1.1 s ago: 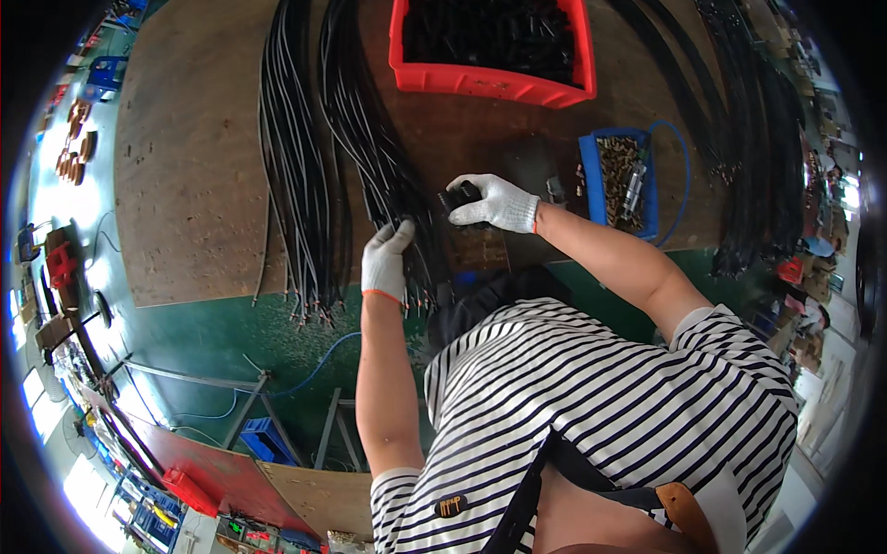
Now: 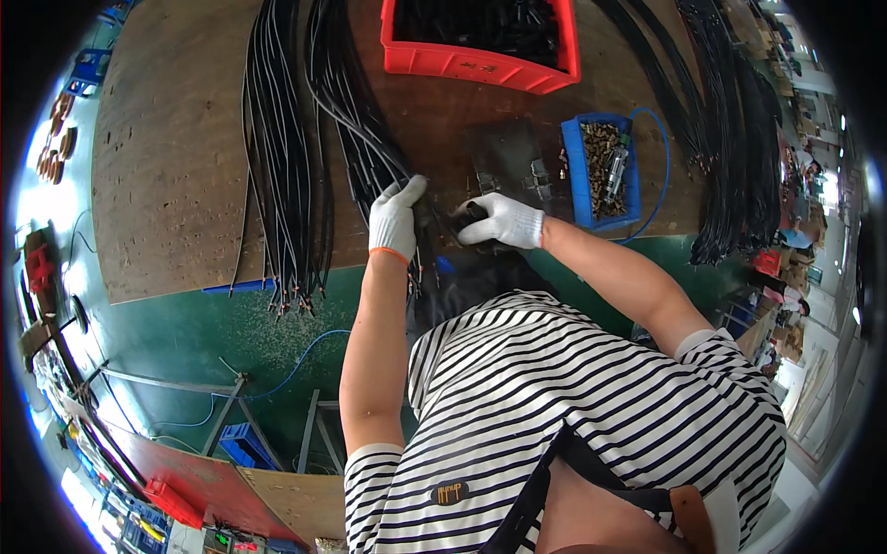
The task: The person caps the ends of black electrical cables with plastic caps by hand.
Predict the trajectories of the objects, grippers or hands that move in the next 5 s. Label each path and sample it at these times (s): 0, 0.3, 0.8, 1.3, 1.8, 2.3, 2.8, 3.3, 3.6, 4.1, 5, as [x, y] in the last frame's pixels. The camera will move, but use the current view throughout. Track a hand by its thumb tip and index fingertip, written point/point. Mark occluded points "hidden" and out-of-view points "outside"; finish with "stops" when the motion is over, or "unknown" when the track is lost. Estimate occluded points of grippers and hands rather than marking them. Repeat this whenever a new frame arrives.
handful of black plastic caps: [468, 216] [402, 184] [376, 175] [408, 188] [466, 219] [467, 227] [417, 200] [395, 160] [442, 201] [445, 208] [430, 225]
bunch of black cables: [358, 132] [346, 132] [324, 149] [336, 142] [340, 141] [348, 136] [347, 150] [351, 167] stops
left hand: [411, 178]/[415, 181] [376, 196]/[390, 199] [376, 215]/[368, 213] [398, 207]/[399, 203] [363, 185]/[377, 184] [392, 181]/[401, 185] [408, 213]/[418, 207] [389, 240]/[363, 228] [333, 215]/[296, 201] [334, 216]/[312, 213] [331, 223]/[327, 224]
right hand: [461, 241]/[451, 232] [391, 207]/[386, 199] [358, 153]/[360, 158] [390, 195]/[386, 194] [462, 238]/[451, 214] [457, 247]/[449, 227] [404, 217]/[405, 216] [375, 133]/[377, 147] [433, 173]/[426, 182] [433, 210]/[426, 200] [411, 213]/[416, 213]

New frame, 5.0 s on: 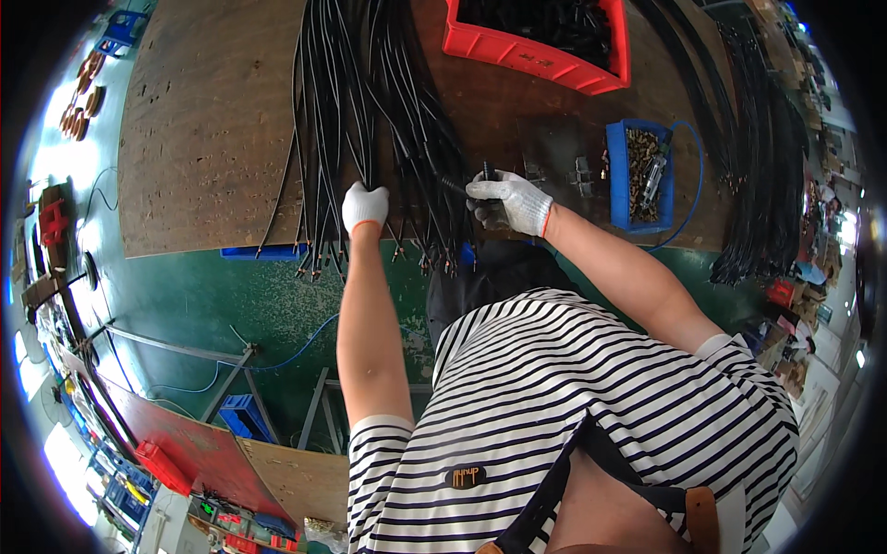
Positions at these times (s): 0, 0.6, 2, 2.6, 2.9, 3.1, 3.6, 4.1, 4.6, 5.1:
handful of black plastic caps: [486, 202] [436, 206] [434, 190] [438, 208] [466, 260] [479, 269] [462, 237] [399, 197] [396, 179] [376, 182]
bunch of black cables: [356, 125] [384, 139] [379, 130] [368, 140] [374, 137] [379, 135] [388, 133] [361, 131] [359, 119] [352, 111]
left hand: [382, 188]/[376, 190] [408, 193]/[409, 193] [399, 188]/[404, 190] [393, 197]/[396, 198] [409, 192]/[415, 193] [414, 188]/[419, 189] [428, 190]/[427, 190] [384, 198]/[388, 202] [393, 222]/[387, 216] [378, 226]/[377, 217]
right hand: [469, 187]/[474, 189] [423, 221]/[420, 215] [418, 199]/[426, 192] [425, 216]/[435, 205] [457, 278]/[455, 256] [469, 288]/[469, 262] [447, 250]/[446, 238] [389, 211]/[390, 206] [379, 189]/[395, 174] [383, 204]/[381, 191]

